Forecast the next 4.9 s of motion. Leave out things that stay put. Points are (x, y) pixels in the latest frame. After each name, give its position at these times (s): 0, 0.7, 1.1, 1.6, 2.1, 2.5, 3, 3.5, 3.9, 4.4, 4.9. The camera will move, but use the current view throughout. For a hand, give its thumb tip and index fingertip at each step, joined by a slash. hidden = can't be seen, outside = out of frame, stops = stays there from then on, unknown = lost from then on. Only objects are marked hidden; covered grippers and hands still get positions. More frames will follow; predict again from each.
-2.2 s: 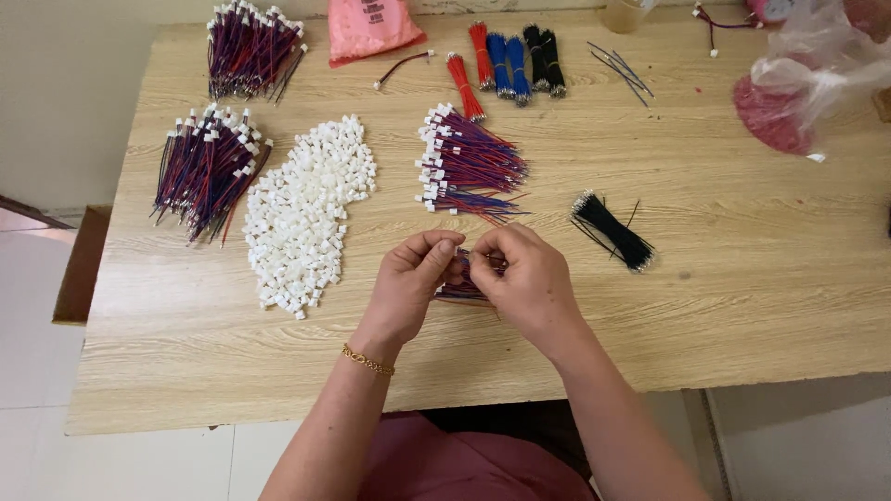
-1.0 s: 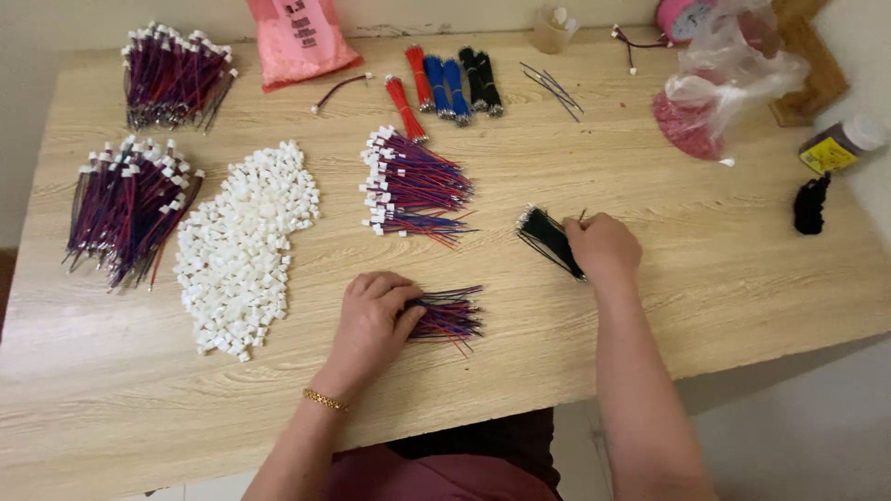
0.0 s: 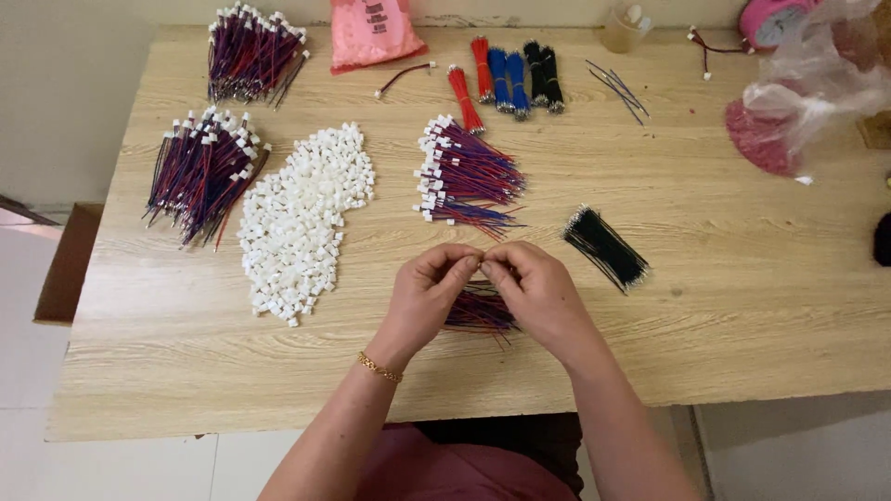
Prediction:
single black wire: (490, 262) (506, 258) (506, 260) (504, 266) (500, 263) (490, 267) (476, 257) (470, 257) (464, 260) stops
wire lead with white connector: hidden hidden hidden (471, 229) (463, 238) (468, 245) (464, 255) (459, 255) (453, 259) stops
left hand: (473, 258)/(479, 251) (449, 230)/(449, 220) (453, 233)/(453, 225) (449, 238)/(445, 235) (438, 241)/(441, 232) (445, 246)/(449, 240) (448, 256)/(455, 246) (438, 253)/(441, 245) (430, 251)/(436, 246) (432, 254)/(441, 250) (441, 258)/(448, 255)
right hand: (486, 267)/(480, 261) (495, 258)/(492, 253) (494, 261)/(493, 255) (494, 269)/(491, 260) (485, 266)/(484, 260) (490, 268)/(485, 266) (485, 259)/(477, 255) (475, 263)/(470, 255) (456, 263)/(459, 257) stops

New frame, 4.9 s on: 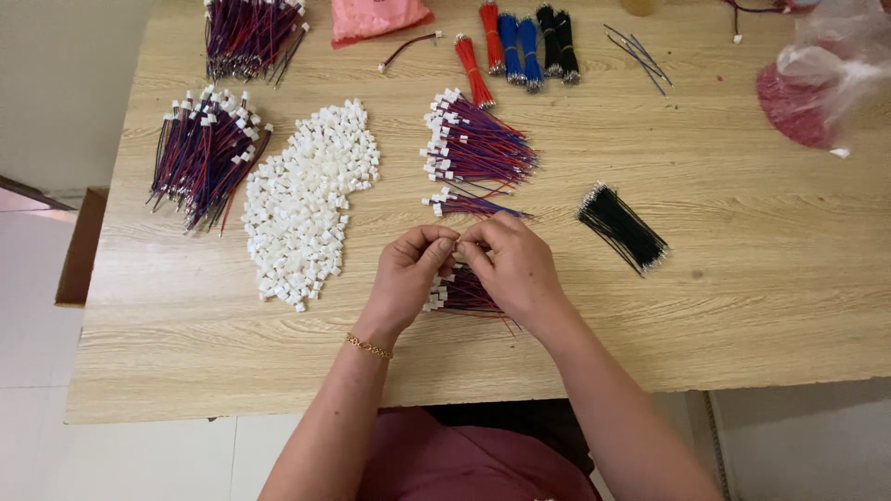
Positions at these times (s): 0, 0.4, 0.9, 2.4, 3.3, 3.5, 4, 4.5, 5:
bunch of black wires: (624, 228) (624, 228) (624, 228) (678, 192) (782, 203) (688, 200) (721, 174) (624, 191) (548, 204)
wire lead with white connector: (462, 246) (469, 252) (492, 261) (492, 261) hidden hidden hidden hidden hidden
left hand: (448, 240)/(455, 237) (449, 240)/(451, 228) (444, 215)/(441, 205) (447, 211)/(445, 190) (619, 241)/(629, 232) (620, 235)/(629, 231) (615, 241)/(627, 205) (522, 140)/(549, 130) (436, 221)/(428, 207)
right hand: (466, 244)/(466, 243) (466, 252)/(469, 246) (520, 222)/(528, 233) (679, 190)/(668, 186) (802, 186)/(795, 181) (684, 193)/(674, 197) (730, 152)/(708, 155) (512, 199)/(490, 208) (531, 208)/(530, 209)

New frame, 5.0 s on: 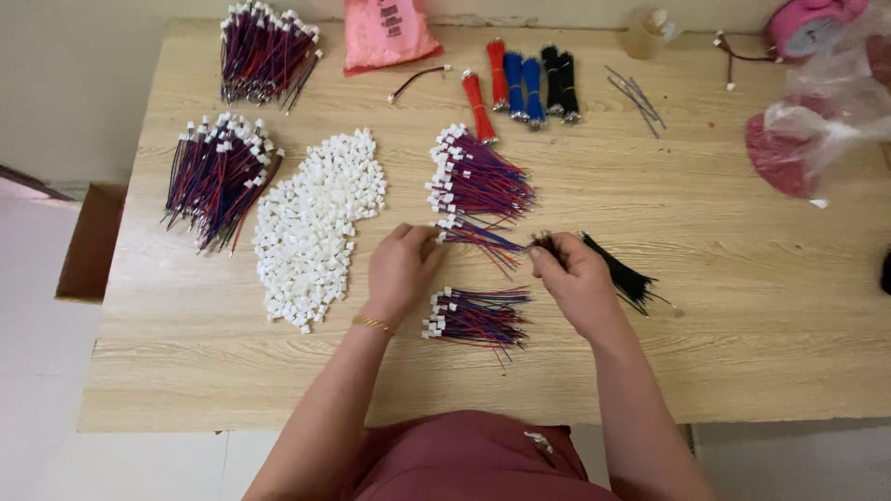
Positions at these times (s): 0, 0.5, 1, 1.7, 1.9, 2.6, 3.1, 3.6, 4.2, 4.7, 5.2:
bunch of black wires: (551, 250) (551, 244) (539, 229) (496, 254) (504, 251) (503, 250) (497, 254) (517, 249) (546, 239) (539, 237) (530, 241)
wire lead with white connector: hidden hidden (444, 200) (463, 239) (468, 240) (468, 240) (471, 247) (489, 275) (485, 281) stops
left hand: (444, 250)/(438, 236) (444, 226)/(444, 218) (410, 191)/(411, 179) (448, 242)/(456, 232) (453, 241)/(459, 235) (444, 235)/(462, 227) (451, 239)/(465, 233) (464, 259)/(469, 255) (453, 232)/(459, 219) (457, 217)/(460, 210) (457, 220)/(466, 212)
right hand: (536, 252)/(534, 252) (539, 241)/(533, 245) (515, 225)/(509, 217) (471, 249)/(465, 240) (475, 249)/(472, 241) (476, 251)/(476, 243) (467, 255)/(478, 243) (504, 260)/(498, 255) (523, 235)/(527, 236) (521, 236)/(522, 230) (508, 239)/(508, 242)

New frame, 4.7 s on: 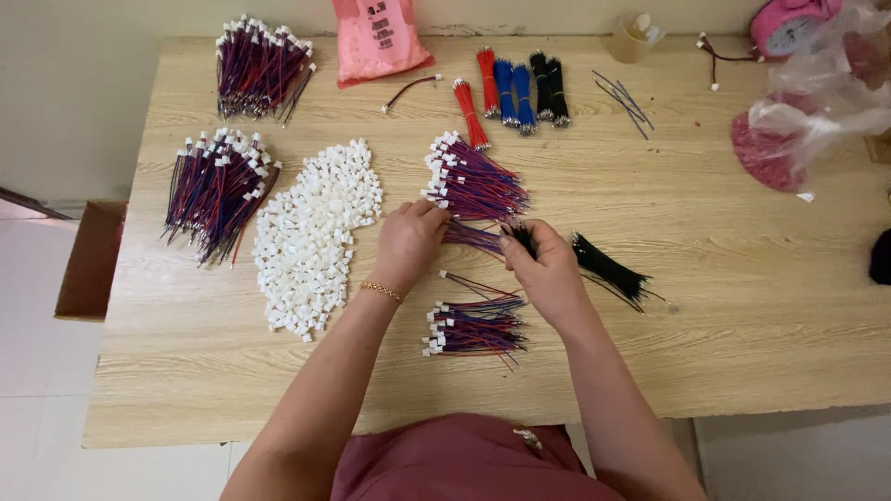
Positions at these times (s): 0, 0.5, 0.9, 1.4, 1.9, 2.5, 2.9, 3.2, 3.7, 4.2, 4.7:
bunch of black wires: (523, 241) (514, 245) (500, 259) (502, 256) (492, 258) (495, 257) (490, 262) (516, 241) (524, 239) (519, 245) (499, 259)
wire lead with white connector: (472, 232) (470, 235) (468, 246) (467, 250) (463, 256) (465, 257) (468, 265) (476, 273) (480, 290) (480, 290) hidden
left hand: (444, 226)/(447, 219) (444, 230)/(452, 221) (461, 252)/(459, 237) (451, 250)/(457, 238) (447, 253)/(454, 236) (446, 257)/(453, 238) (454, 259)/(460, 242) (447, 266)/(448, 245) (434, 262)/(436, 253) (437, 225)/(432, 214) (460, 252)/(460, 237)
right hand: (506, 241)/(506, 235) (493, 245)/(493, 248) (479, 255)/(480, 247) (477, 255)/(479, 248) (473, 255)/(480, 246) (470, 255)/(474, 248) (465, 264)/(472, 255) (499, 249)/(496, 254) (506, 235)/(505, 238) (500, 246)/(497, 242) (477, 260)/(474, 252)

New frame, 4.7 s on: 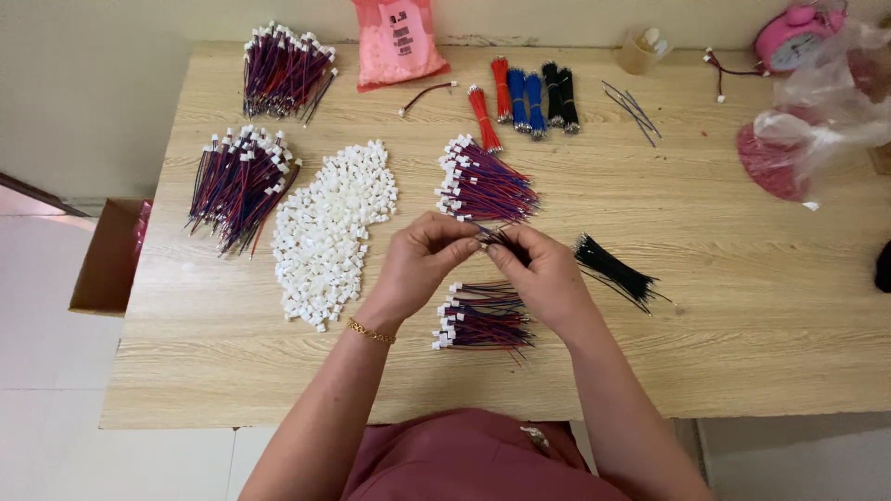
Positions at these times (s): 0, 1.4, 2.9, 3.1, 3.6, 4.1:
bunch of black wires: (512, 248) (524, 249) (508, 251) (505, 255) (541, 218) (531, 238)
wire lead with white connector: (487, 235) (485, 229) (486, 246) (483, 252) (491, 281) (491, 281)
left hand: (475, 242)/(475, 227) (456, 229)/(462, 219) (473, 249)/(476, 239) (474, 253)/(476, 247) (454, 250)/(452, 241) (465, 222)/(464, 216)
right hand: (492, 248)/(489, 241) (501, 252)/(499, 248) (485, 253)/(494, 252) (484, 254)/(492, 254) (541, 220)/(530, 229) (518, 235)/(515, 239)

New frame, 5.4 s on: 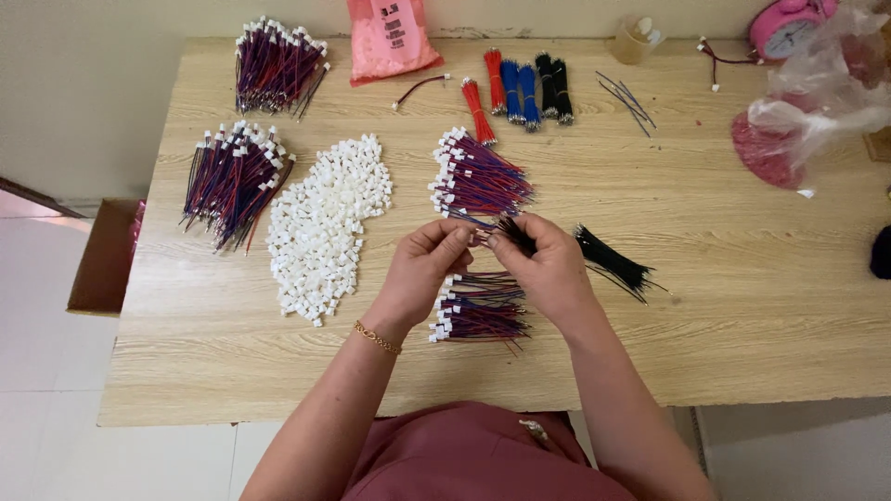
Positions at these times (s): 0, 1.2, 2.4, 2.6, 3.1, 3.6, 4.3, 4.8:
bunch of black wires: (518, 237) (504, 239) (494, 248) (494, 248) (491, 248) (486, 247) (489, 241) (520, 222)
wire lead with white connector: (482, 235) (481, 238) (474, 248) (472, 249) (471, 248) (470, 248) (473, 259) (478, 269)
left hand: (465, 230)/(475, 228) (465, 230)/(474, 231) (460, 239)/(467, 240) (458, 240)/(465, 242) (456, 241)/(465, 241) (455, 240)/(464, 242) (452, 248)/(458, 250) (434, 232)/(435, 219)
right hand: (493, 238)/(494, 230) (487, 244)/(495, 245) (476, 250)/(481, 248) (478, 249)/(484, 246) (474, 248)/(479, 244) (470, 245)/(482, 241) (476, 256)/(477, 258) (509, 221)/(507, 230)

